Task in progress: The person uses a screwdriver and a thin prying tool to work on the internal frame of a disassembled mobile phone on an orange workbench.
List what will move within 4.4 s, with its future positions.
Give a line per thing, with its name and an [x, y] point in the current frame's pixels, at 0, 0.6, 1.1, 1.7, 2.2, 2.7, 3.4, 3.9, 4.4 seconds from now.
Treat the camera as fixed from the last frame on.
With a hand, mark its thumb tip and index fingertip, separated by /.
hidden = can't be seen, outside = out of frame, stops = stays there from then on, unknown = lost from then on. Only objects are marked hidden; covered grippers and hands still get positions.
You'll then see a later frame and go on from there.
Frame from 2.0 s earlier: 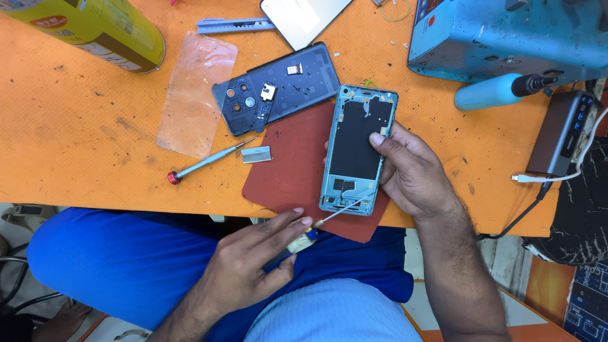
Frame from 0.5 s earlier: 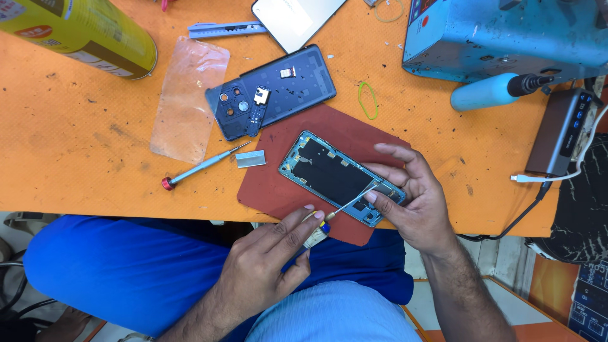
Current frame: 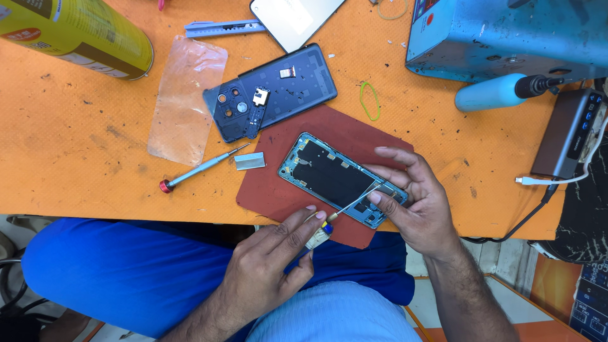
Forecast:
blue and yellow handled tool with thin metal shaft: [320, 235] [317, 232] [314, 230] [312, 230] [307, 227] [309, 230] stops
left hand: [306, 257]/[318, 213] [305, 254]/[313, 210] [302, 253]/[310, 208] [301, 251]/[307, 206] [298, 249]/[303, 205] [298, 251]/[304, 207] stops

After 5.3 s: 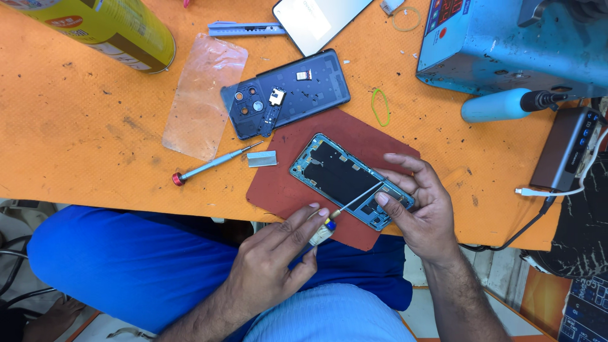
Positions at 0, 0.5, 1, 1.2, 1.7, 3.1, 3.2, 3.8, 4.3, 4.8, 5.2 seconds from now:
blue and yellow handled tool with thin metal shaft: [323, 232] [317, 232] [316, 232] [316, 232] [314, 231] [310, 228] [310, 228] [312, 228] [319, 225] [324, 224] [298, 224]
left hand: [310, 253]/[320, 210] [306, 253]/[314, 210] [305, 251]/[314, 209] [304, 251]/[313, 210] [304, 251]/[313, 209] [302, 246]/[308, 207] [302, 247]/[307, 206] [303, 248]/[308, 207] [308, 245]/[315, 203] [314, 245]/[320, 204] [291, 243]/[291, 201]

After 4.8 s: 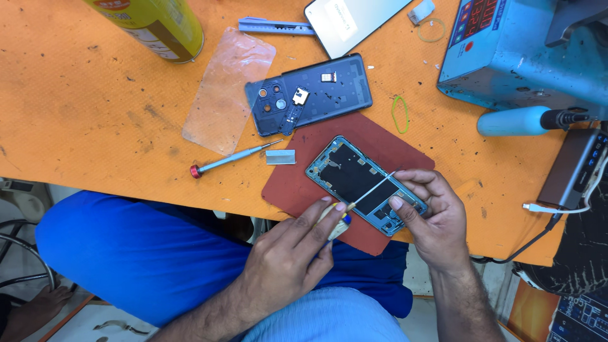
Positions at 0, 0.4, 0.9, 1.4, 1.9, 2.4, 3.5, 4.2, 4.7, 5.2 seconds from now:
blue and yellow handled tool with thin metal shaft: [339, 226] [313, 225] [317, 238] [338, 297] [323, 245] [349, 298] [282, 249] [331, 227] stops
left hand: [327, 247]/[338, 206] [304, 244]/[309, 201] [313, 266]/[317, 214] [314, 311]/[342, 274] [315, 277]/[324, 222] [334, 326]/[358, 277] [274, 282]/[281, 229] [318, 251]/[333, 207] stops
right hand: [395, 199]/[400, 178] [392, 197]/[408, 166] [400, 197]/[406, 180] [444, 274]/[451, 270] [498, 200]/[514, 192] [429, 278]/[440, 260] [471, 188]/[493, 176] [363, 222]/[403, 168] [361, 221]/[398, 174] [362, 223]/[399, 176]

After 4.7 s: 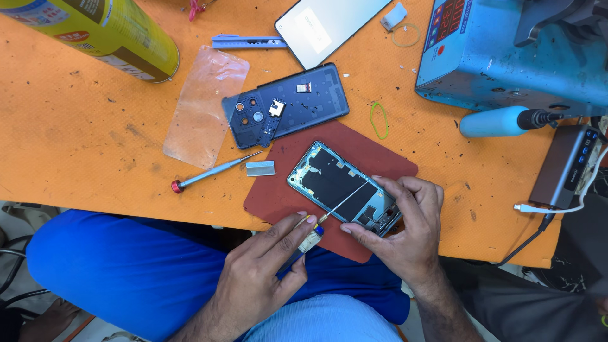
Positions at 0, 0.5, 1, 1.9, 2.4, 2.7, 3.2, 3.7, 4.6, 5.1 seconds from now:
blue and yellow handled tool with thin metal shaft: [312, 237] [311, 240] [310, 239] [306, 238] [309, 235] [308, 239] [306, 239] [304, 238] [298, 234] [295, 233]
left hand: [300, 261]/[310, 218] [300, 264]/[310, 221] [301, 261]/[308, 220] [298, 259]/[304, 217] [299, 259]/[308, 216] [298, 264]/[307, 218] [298, 263]/[305, 217] [298, 259]/[302, 216] [290, 256]/[293, 213] [287, 254]/[289, 211]

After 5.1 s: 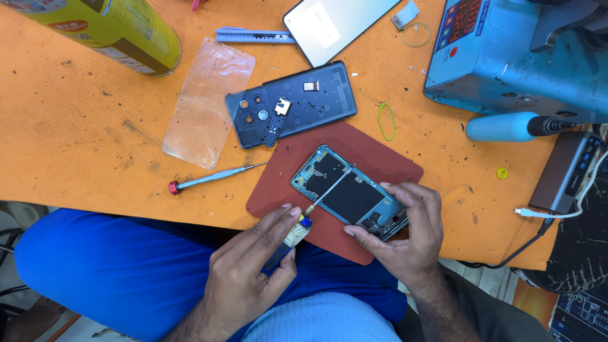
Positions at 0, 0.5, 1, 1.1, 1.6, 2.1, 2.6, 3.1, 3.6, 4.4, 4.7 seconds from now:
blue and yellow handled tool with thin metal shaft: [298, 232] [293, 230] [294, 230] [294, 229] [294, 228] [285, 224] [283, 222] [280, 221] [280, 221] [278, 217] [277, 217]
left hand: [289, 253]/[293, 209] [287, 252]/[290, 208] [286, 250]/[290, 206] [286, 251]/[290, 207] [287, 250]/[289, 205] [280, 246]/[276, 202] unknown

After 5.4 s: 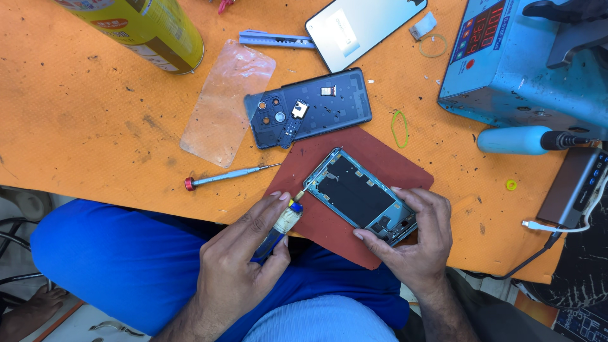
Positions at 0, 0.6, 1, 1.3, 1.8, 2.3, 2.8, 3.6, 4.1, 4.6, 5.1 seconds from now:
blue and yellow handled tool with thin metal shaft: [289, 218] [286, 219] [284, 219] [283, 220] [282, 221] [287, 220] [288, 220] [304, 227] stops
left hand: [282, 240]/[283, 196] [280, 241]/[280, 195] [280, 241]/[278, 196] [278, 243]/[277, 198] [277, 244]/[275, 198] [281, 243]/[283, 197] [282, 242]/[283, 197] [294, 248]/[302, 206] [295, 247]/[301, 205] [293, 245]/[298, 203] [293, 245]/[297, 200]

